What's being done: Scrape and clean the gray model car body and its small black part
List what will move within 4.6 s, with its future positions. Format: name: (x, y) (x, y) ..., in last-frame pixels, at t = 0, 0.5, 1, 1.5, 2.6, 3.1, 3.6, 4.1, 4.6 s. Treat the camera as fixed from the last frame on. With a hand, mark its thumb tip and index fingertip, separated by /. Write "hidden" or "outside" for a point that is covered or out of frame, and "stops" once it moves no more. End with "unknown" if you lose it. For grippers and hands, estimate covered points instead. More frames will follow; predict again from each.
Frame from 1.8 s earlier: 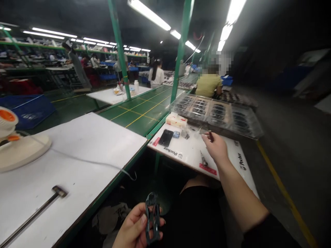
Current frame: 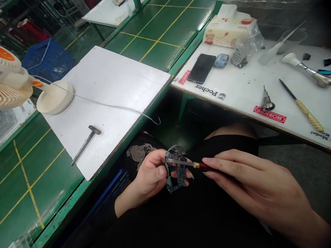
gray model car body: (176, 168) (177, 174) (175, 176) (173, 174) (174, 172) (175, 172) (175, 173) stops
red-handled scraper: (198, 165) (198, 174) (191, 179) (190, 179) (191, 178) (192, 178) stops
left hand: (165, 169)/(177, 163) (172, 178)/(174, 171) (169, 179)/(177, 163) (171, 181)/(177, 162) (174, 181)/(177, 158) (174, 182)/(177, 159) (175, 182)/(178, 159) (174, 182)/(179, 161) (176, 183)/(180, 161)
right hand: (212, 171)/(203, 163) (212, 181)/(199, 174) (201, 186)/(188, 178) (198, 184)/(188, 180) (200, 183)/(191, 179) (200, 182)/(191, 178) (200, 181)/(192, 179) stops

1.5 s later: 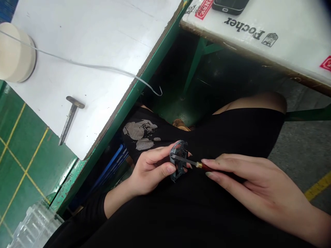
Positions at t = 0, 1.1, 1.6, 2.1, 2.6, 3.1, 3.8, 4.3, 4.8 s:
left hand: (176, 169)/(184, 146) (180, 169)/(185, 141) (180, 170)/(185, 142) stops

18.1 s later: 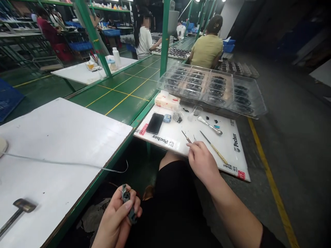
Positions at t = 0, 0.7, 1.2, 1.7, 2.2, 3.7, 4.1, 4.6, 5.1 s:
gray model car body: (129, 204) (143, 181) (146, 184) (152, 183) (152, 184) (146, 203) (144, 199) (150, 197) (150, 203)
yellow-handled file: (214, 148) (214, 148) (214, 148) (214, 147) (215, 147) (207, 149) stops
short metal awl with round handle: hidden hidden (196, 140) (204, 136) (203, 141) stops
left hand: (135, 195)/(132, 191) (143, 177)/(143, 167) (146, 179)/(146, 169) (153, 178)/(152, 169) (153, 180)/(151, 171) (149, 203)/(148, 195) (143, 192)/(146, 188) (149, 189)/(150, 185) (151, 196)/(149, 193)
right hand: (192, 149)/(186, 144) (180, 143)/(187, 143) (199, 141)/(199, 138) (203, 141)/(203, 138) (215, 147)/(217, 148) (149, 189)/(159, 199) (153, 176)/(152, 189) (153, 195)/(154, 203) (151, 197)/(152, 212)

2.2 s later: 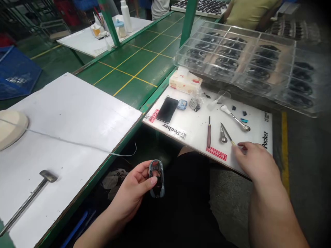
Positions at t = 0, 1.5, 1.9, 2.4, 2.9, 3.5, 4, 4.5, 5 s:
gray model car body: (157, 179) (149, 200) (148, 194) (154, 193) (154, 199) stops
yellow-handled file: (234, 143) (229, 152) stops
left hand: (158, 177)/(157, 164) (152, 201)/(152, 190) (147, 188)/(150, 182) (153, 187)/(155, 180) (155, 194)/(154, 187) (153, 199)/(154, 189) (152, 191)/(155, 184) (156, 201)/(157, 188) (154, 205)/(155, 187)
right hand: (234, 144)/(236, 145) (154, 189)/(163, 195) (159, 173)/(157, 184) (157, 194)/(158, 198) (155, 194)/(155, 205) (159, 194)/(157, 191) (156, 198)/(157, 187) (159, 195)/(164, 197) (161, 199)/(164, 202)

